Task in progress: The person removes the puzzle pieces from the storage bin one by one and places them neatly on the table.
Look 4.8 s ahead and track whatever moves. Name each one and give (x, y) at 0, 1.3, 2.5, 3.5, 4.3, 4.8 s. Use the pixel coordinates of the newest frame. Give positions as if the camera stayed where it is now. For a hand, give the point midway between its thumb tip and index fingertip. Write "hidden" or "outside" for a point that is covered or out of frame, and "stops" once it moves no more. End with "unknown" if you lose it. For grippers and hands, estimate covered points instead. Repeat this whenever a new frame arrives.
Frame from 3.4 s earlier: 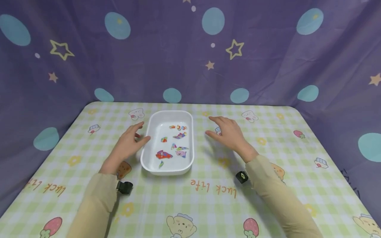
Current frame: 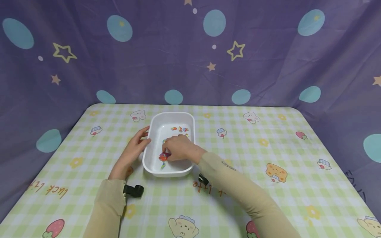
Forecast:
red and purple puzzle piece: (165, 155) (183, 131) (209, 126) stops
right hand: (161, 156) (180, 131) (203, 126) (205, 129) (206, 128) (203, 125)

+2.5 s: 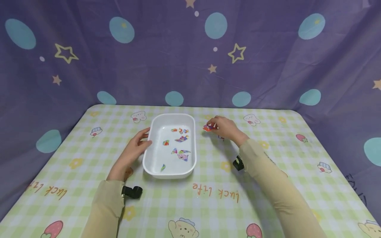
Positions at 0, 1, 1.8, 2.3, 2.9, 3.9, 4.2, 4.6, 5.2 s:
right hand: (204, 128) (206, 130) (206, 130) (204, 127) (189, 126) (161, 158) (159, 166) stops

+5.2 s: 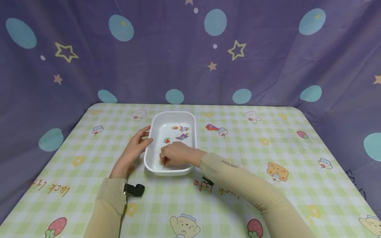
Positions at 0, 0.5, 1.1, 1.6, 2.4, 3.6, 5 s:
small green puzzle piece: (164, 163) (170, 153) (180, 140) (197, 131) (215, 127) (224, 129) hidden
right hand: (161, 166) (166, 156) (176, 142) (192, 132) (210, 128) (219, 129) (203, 124)

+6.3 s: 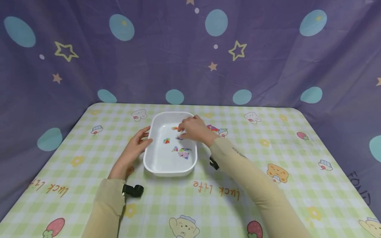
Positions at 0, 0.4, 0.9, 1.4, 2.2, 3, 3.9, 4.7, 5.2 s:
purple pointed puzzle piece: (180, 138) (180, 136) (180, 137) (180, 137) (184, 127) (193, 119) (223, 123) (235, 128) (236, 128)
right hand: (175, 135) (175, 137) (177, 139) (176, 140) (177, 130) (186, 121) (214, 125) (228, 129) (230, 130)

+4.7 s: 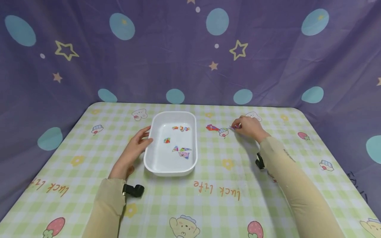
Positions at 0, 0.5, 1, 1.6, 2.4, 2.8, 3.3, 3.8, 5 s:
small orange and green puzzle piece: (167, 140) (167, 140) (167, 140) (167, 140) (167, 140) (167, 140) (167, 140) (167, 140) (176, 131)
right hand: (228, 129) (230, 130) (230, 129) (216, 123) (187, 123) (173, 129) (166, 137) (161, 143) (169, 132)

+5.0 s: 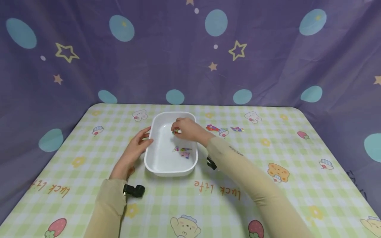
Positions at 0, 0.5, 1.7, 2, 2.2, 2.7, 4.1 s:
small orange and green puzzle piece: (176, 132) (191, 123) (234, 121) (241, 122) (244, 124) (248, 127) hidden
right hand: (169, 133) (184, 124) (226, 122) (232, 123) (236, 124) (242, 127) (228, 121)

